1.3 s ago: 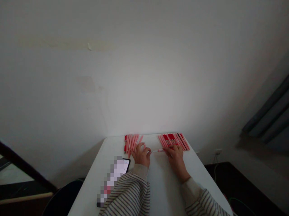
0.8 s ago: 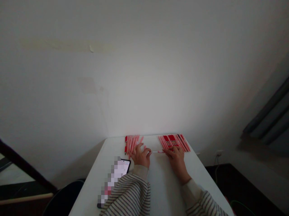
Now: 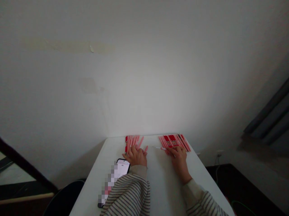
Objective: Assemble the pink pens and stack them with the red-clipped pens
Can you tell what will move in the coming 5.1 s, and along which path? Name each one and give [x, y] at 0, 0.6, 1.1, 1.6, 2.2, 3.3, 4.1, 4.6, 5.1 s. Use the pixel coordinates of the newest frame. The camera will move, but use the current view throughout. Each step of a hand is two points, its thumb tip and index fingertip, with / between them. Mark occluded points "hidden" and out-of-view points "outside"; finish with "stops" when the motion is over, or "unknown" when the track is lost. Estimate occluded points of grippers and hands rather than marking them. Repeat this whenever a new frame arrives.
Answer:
pink pen: [165, 149] [165, 149] [164, 150] [162, 151] [160, 151] [160, 152] [161, 152] [160, 152] [161, 154]
pink pen barrel section: [146, 149] [147, 149] [148, 149] [151, 151] [153, 151] hidden hidden hidden hidden
left hand: [144, 153]/[142, 152] [144, 150]/[144, 150] [144, 149]/[144, 150] [146, 150]/[146, 150] [149, 151]/[149, 151] [150, 151]/[150, 152] [151, 152]/[151, 152] [150, 150]/[149, 152] [150, 149]/[149, 153]
right hand: [170, 151]/[167, 148] [171, 151]/[167, 148] [171, 151]/[167, 149] [169, 151]/[165, 149] [167, 152]/[163, 149] [167, 151]/[163, 149] [166, 150]/[165, 150] [165, 152]/[165, 151] [163, 154]/[164, 150]

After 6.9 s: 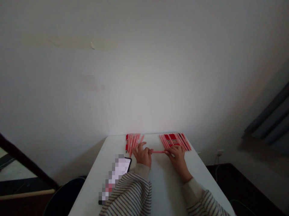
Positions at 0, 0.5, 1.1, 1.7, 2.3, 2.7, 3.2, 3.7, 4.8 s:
pink pen: [161, 152] [161, 151] [161, 150] [164, 148] [171, 150] [171, 151] [172, 151] [171, 151] [171, 149]
left hand: [151, 149]/[150, 152] [151, 148]/[149, 151] [152, 149]/[150, 150] [156, 151]/[154, 152] [162, 166]/[159, 153] unknown
right hand: [165, 152]/[164, 151] [164, 151]/[164, 149] [165, 151]/[165, 148] [174, 143]/[171, 141] [181, 141]/[176, 145] [182, 143]/[177, 146] [183, 142]/[177, 144] [181, 143]/[179, 144] [171, 145]/[171, 139]

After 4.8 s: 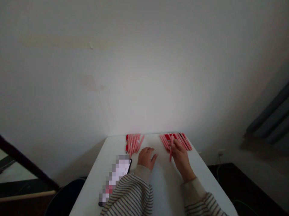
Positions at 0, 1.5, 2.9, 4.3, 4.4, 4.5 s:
pink pen: [171, 149] [156, 149] [184, 135] hidden hidden hidden
left hand: [156, 154]/[154, 150] [148, 144]/[146, 144] [178, 133]/[177, 130] [148, 139]/[147, 138] [142, 142]/[141, 141] [138, 145]/[138, 143]
right hand: [172, 144]/[171, 139] [165, 154]/[162, 150] [187, 142]/[186, 140] [163, 142]/[159, 138] [156, 142]/[152, 138] [150, 142]/[146, 138]

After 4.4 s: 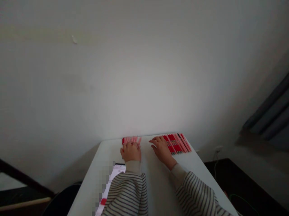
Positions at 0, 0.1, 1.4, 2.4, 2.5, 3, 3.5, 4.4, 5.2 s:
pink pen: hidden hidden [152, 147] [156, 154] [156, 154] [158, 153] stops
left hand: [138, 147]/[137, 144] [134, 150]/[134, 148] [146, 149]/[146, 149] [150, 155]/[151, 156] [150, 155]/[151, 156] [152, 154]/[152, 153] [153, 154]/[151, 152] [153, 154]/[152, 155] [151, 152]/[151, 157]
right hand: [153, 146]/[149, 141] [147, 146]/[142, 142] [156, 146]/[154, 144] [162, 154]/[159, 152] [162, 153]/[159, 152] [164, 152]/[161, 150] stops

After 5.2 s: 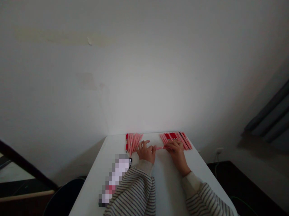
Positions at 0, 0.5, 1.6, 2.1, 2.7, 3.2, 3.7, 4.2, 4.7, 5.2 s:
pink pen: [162, 148] [171, 143] hidden [165, 146] [164, 150] [164, 150] [165, 147] [164, 148] stops
pink pen section with white refill: hidden [158, 144] [148, 143] stops
left hand: [155, 146]/[154, 151] [150, 146]/[151, 148] [147, 149]/[144, 148] [151, 151]/[150, 147] [156, 153]/[155, 150] [157, 152]/[156, 150] [154, 151]/[154, 150] [153, 149]/[153, 151] [156, 153]/[156, 150] [157, 153]/[157, 151]
right hand: [167, 146]/[164, 146] [171, 145]/[169, 142] unknown

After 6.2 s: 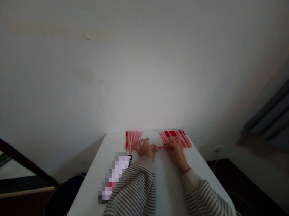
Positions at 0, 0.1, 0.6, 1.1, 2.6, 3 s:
left hand: [156, 150]/[156, 147] [157, 150]/[156, 148] [157, 150]/[157, 148] [157, 150]/[157, 148] [150, 147]/[149, 144] [148, 144]/[147, 145]
right hand: [164, 145]/[164, 145] [165, 146]/[164, 145] [166, 145]/[164, 142] [165, 146]/[164, 145] [164, 148]/[160, 148] [162, 148]/[158, 148]

